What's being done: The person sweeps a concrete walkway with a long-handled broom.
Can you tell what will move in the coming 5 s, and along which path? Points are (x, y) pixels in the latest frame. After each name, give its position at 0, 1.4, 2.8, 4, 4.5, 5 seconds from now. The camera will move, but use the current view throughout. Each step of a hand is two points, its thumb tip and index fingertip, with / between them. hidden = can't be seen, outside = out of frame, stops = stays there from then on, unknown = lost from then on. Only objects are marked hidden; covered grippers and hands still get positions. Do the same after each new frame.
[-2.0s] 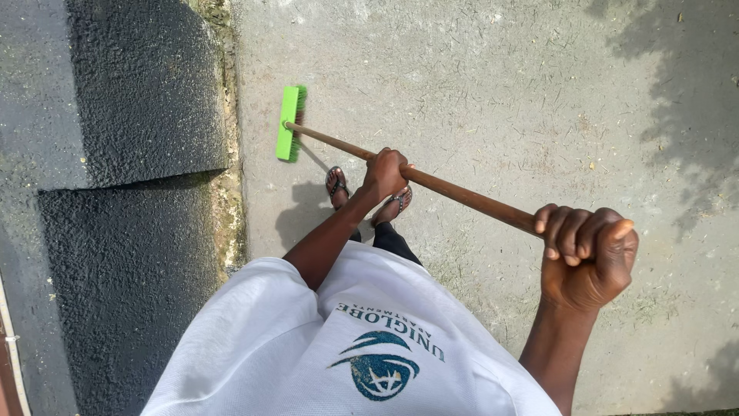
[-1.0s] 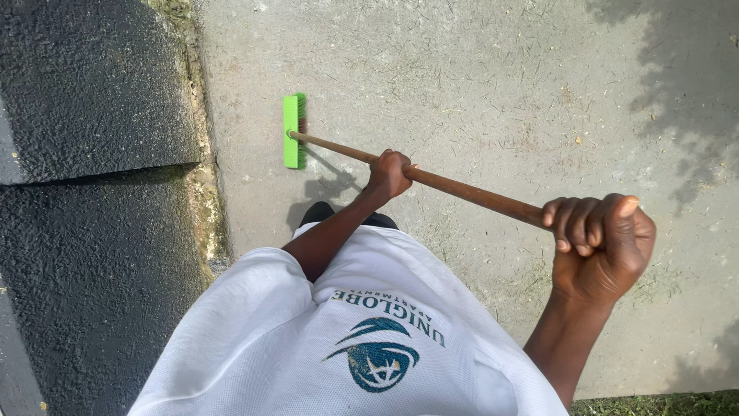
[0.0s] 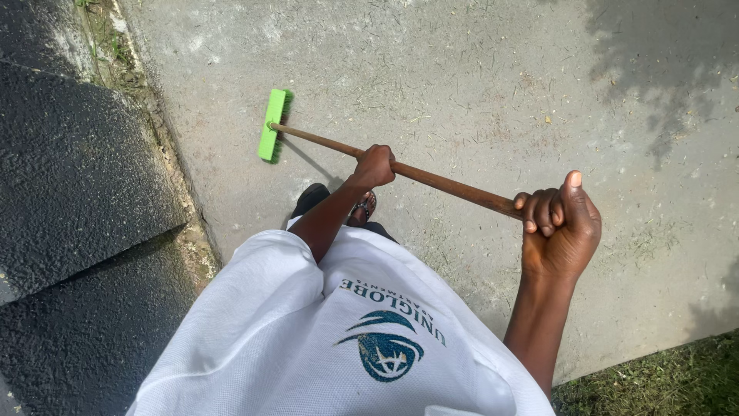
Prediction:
green broom with wooden handle: (349, 150) outside outside outside outside outside
left hand: (392, 172)/(393, 166) (412, 44)/(398, 48) (385, 77)/(385, 74) (347, 20)/(348, 10) outside outside
right hand: (599, 176)/(577, 222) outside outside/(547, 24) outside outside outside

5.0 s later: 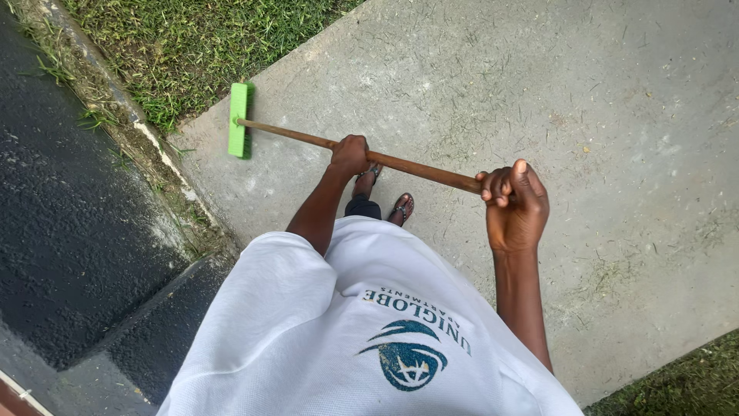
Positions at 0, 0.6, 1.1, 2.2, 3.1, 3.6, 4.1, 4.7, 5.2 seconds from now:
green broom with wooden handle: (321, 142) (438, 115) (417, 127) (420, 69) outside outside outside outside outside
left hand: (373, 164)/(364, 154) (476, 152)/(480, 149) (449, 162)/(452, 156) (446, 114)/(449, 113) (530, 68)/(534, 64) (471, 57)/(471, 53) outside (544, 78)/(546, 80) (650, 33)/(634, 38)
right hand: (523, 160)/(509, 191) outside/(700, 257) (706, 178)/(654, 225) (690, 123)/(635, 175) outside outside outside outside outside

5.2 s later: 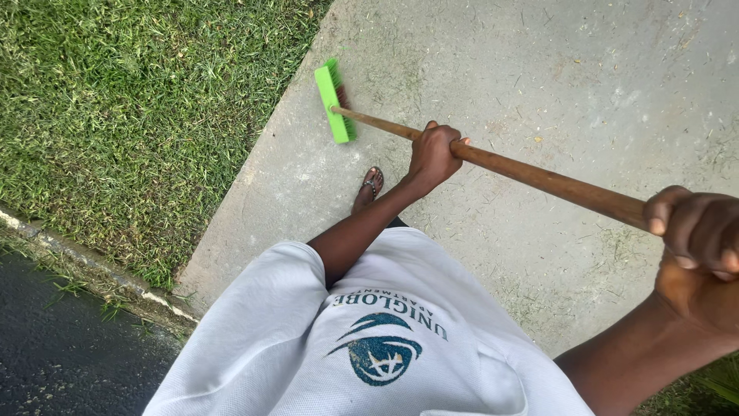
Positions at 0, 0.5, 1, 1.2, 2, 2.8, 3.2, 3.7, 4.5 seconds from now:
green broom with wooden handle: (404, 132) (418, 121) (356, 56) (336, 34) outside outside outside (304, 78) (281, 156)
left hand: (466, 147)/(454, 155) (459, 145)/(460, 147) (411, 102)/(401, 109) (387, 91)/(387, 92) (421, 51)/(418, 54) (435, 56)/(421, 59) (506, 53)/(486, 56) (333, 140)/(341, 132) (307, 196)/(316, 190)
right hand: outside/(724, 283) (721, 125)/(664, 197) (694, 18)/(631, 86) outside outside outside (661, 31)/(572, 110) (456, 238)/(413, 253) (335, 374)/(301, 366)

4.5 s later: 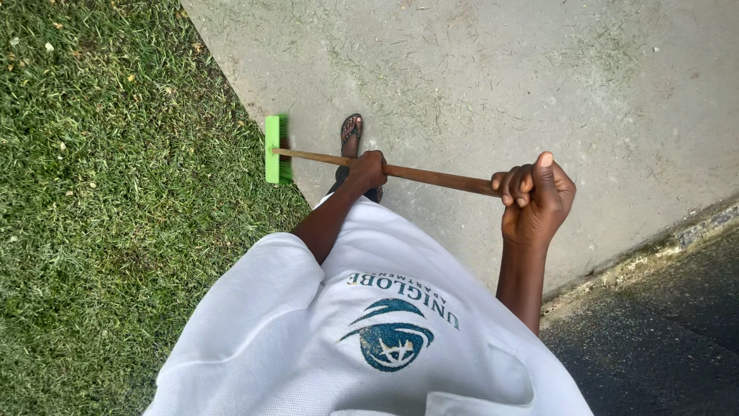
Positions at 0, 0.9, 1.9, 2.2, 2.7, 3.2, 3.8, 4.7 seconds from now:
green broom with wooden handle: (339, 161) outside (333, 69) outside outside outside outside outside
left hand: (383, 179)/(382, 170) outside outside outside outside outside outside outside
right hand: (557, 157)/(533, 192) outside (337, 120)/(347, 124) (313, 17)/(314, 17) (292, 7)/(306, 7) outside outside outside

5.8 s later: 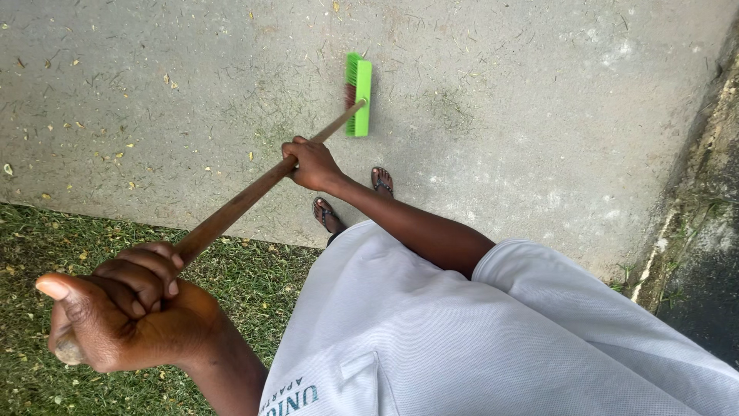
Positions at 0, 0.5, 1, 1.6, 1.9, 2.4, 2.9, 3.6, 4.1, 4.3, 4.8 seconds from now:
green broom with wooden handle: (322, 136) (307, 145) (389, 163) (406, 107) (379, 84) (427, 110) outside outside outside outside outside
left hand: (54, 296)/(134, 315) (128, 277)/(184, 306) (170, 212)/(207, 253) (289, 153)/(309, 206) (220, 168)/(255, 222) (268, 52)/(283, 99) outside outside outside outside outside
right hand: (289, 174)/(293, 165) (270, 178)/(280, 174) (335, 191)/(346, 181) (336, 120)/(352, 123) (310, 123)/(317, 108) (374, 142)/(382, 135) (279, 43)/(281, 39) (391, 53)/(389, 47) (400, 11)/(411, 2) (466, 54)/(473, 49) (368, 3)/outside

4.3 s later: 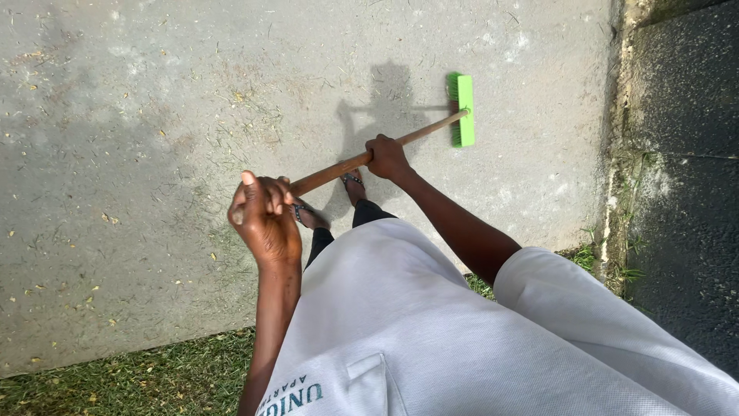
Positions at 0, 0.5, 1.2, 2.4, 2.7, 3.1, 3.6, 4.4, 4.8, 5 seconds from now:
green broom with wooden handle: (406, 139) (278, 132) (387, 161) (319, 201) (203, 223) (331, 173) (512, 89) (499, 26) outside outside
left hand: (247, 175)/(269, 210) (57, 252)/(120, 289) (212, 194)/(236, 228) (137, 325)/(182, 349) outside (33, 348)/(113, 368) (428, 47)/(431, 89) outside outside outside
right hand: (365, 161)/(370, 155) (257, 162)/(251, 160) (346, 177)/(353, 173) (297, 205)/(296, 202) (212, 224)/(209, 220) (282, 192)/(287, 180) (436, 104)/(443, 101) (402, 81)/(410, 68) (345, 36)/(351, 29) outside

